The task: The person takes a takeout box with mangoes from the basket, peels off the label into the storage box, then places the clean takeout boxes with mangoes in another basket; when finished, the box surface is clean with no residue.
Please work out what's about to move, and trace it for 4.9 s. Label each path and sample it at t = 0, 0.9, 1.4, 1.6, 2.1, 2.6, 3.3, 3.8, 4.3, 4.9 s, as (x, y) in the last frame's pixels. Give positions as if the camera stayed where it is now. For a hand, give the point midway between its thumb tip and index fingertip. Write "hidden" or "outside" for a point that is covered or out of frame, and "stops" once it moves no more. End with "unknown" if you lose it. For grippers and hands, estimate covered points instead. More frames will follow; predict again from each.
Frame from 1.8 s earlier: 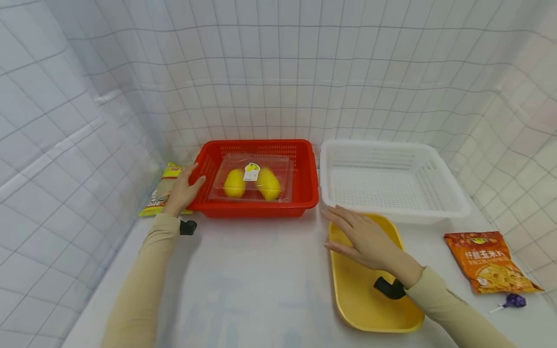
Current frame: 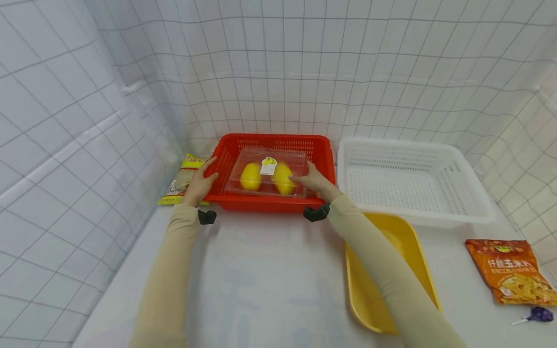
clear plastic takeout box with two mangoes: (268, 174) (294, 146) (331, 182) (321, 217) (281, 252) (275, 251) (275, 251) (275, 251) hidden hidden
white and yellow mango label: (268, 166) (298, 135) (335, 174) (324, 210) (281, 243) (273, 242) stops
right hand: (290, 168) (328, 145) (374, 183) (362, 212) (320, 244) (309, 247) (310, 250) (315, 236) (286, 224) (264, 232)

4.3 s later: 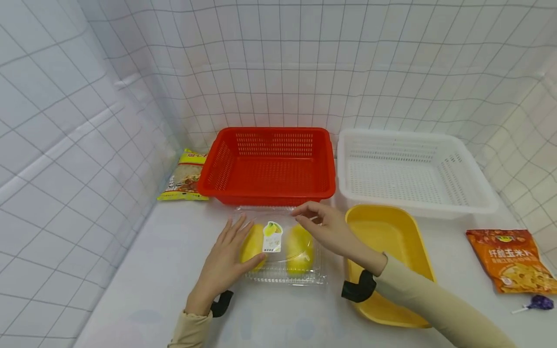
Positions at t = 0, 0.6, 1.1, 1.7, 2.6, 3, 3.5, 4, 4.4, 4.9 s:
white and yellow mango label: (272, 237) (272, 239) (272, 240) (273, 246) (380, 261) stops
right hand: (285, 218) (264, 227) (264, 230) (271, 236) (374, 254) (370, 251) (366, 243) (450, 170) (477, 157) (464, 165)

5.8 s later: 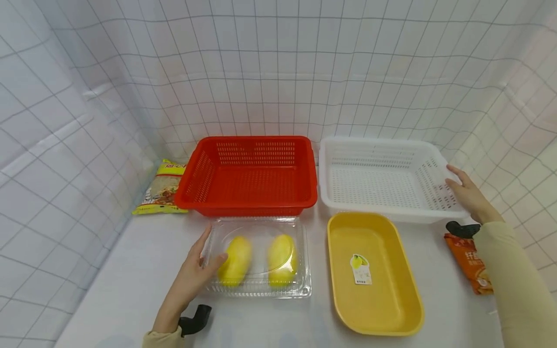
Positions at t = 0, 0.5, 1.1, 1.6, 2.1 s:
clear plastic takeout box with two mangoes: (259, 257) (263, 255) (327, 177) (380, 166) (383, 174)
left hand: (210, 238) (212, 240) (275, 161) (332, 149) (336, 158)

